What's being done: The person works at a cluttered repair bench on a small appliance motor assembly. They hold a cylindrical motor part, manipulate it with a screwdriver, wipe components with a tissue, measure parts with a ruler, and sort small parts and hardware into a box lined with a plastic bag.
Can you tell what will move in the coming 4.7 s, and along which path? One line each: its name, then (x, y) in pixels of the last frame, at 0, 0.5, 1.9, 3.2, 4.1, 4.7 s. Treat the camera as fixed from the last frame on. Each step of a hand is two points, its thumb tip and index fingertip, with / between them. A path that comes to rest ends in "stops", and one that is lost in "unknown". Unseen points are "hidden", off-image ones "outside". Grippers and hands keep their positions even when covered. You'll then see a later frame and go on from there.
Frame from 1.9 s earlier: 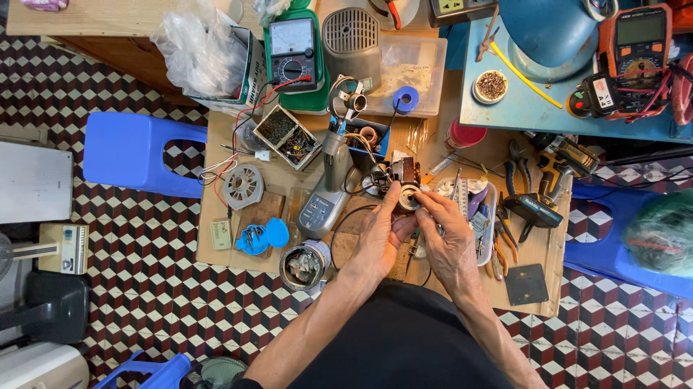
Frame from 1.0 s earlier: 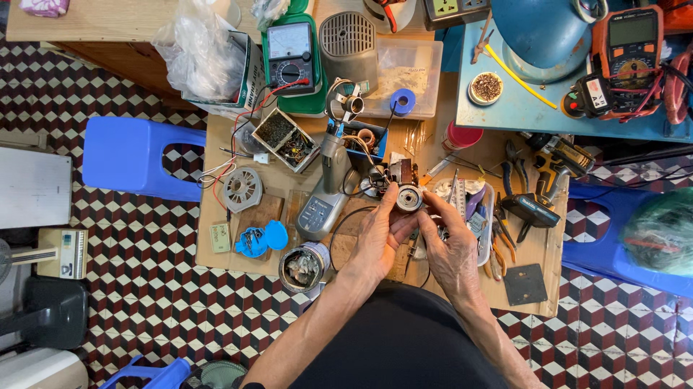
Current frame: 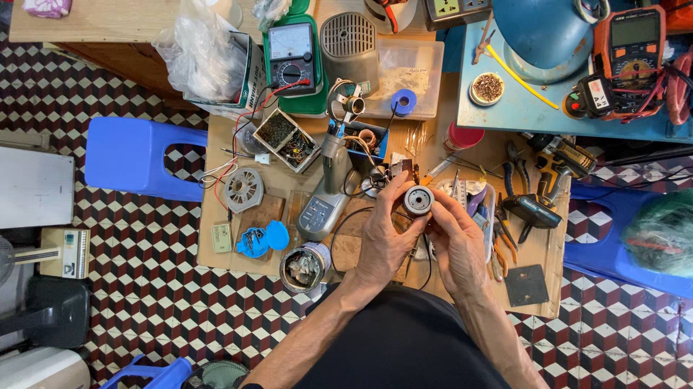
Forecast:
cylindrical metal motor rotor: (418, 200) (421, 202) (423, 201) (466, 154) (461, 165) (414, 254)
left hand: (429, 218)/(403, 175) (432, 220)/(408, 176) (437, 219)/(415, 177) (466, 169)/(465, 141) (466, 174)/(465, 149) (417, 271)/(420, 237)
right hand: (440, 207)/(431, 191) (440, 207)/(433, 192) (439, 206)/(436, 194) (488, 165)/(478, 148) (482, 161)/(460, 160) (418, 256)/(413, 242)

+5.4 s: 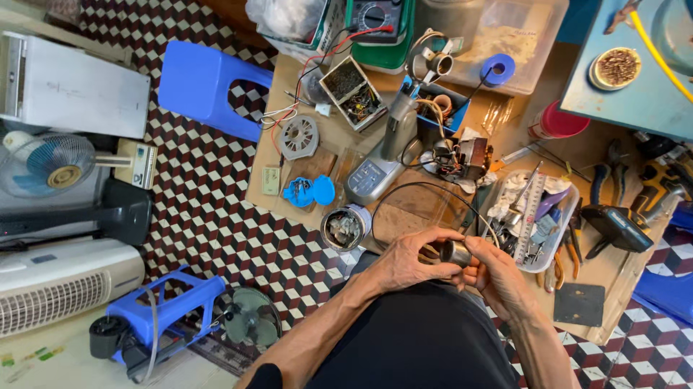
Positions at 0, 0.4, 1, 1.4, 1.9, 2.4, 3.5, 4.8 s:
cylindrical metal motor rotor: (455, 253) (435, 243) (467, 272) (518, 289) (503, 266) (524, 269) (493, 198) (480, 192)
motor stator with copper windings and wires: (463, 159) (463, 159) (463, 159) (482, 182) (471, 175) (471, 176) (451, 185) (451, 186)
left hand: (453, 273)/(458, 239) (431, 263)/(434, 229) (457, 288)/(476, 257) (491, 202)/(493, 171) (482, 236)/(481, 232) (464, 193)/(477, 149) (450, 206)/(448, 161) (448, 202)/(452, 162)
right hand: (472, 243)/(457, 246) (444, 247)/(444, 233) (484, 285)/(482, 270) (535, 300)/(533, 286) (502, 275)/(517, 260) (531, 277)/(532, 263) (493, 206)/(503, 193) (467, 193)/(480, 181)

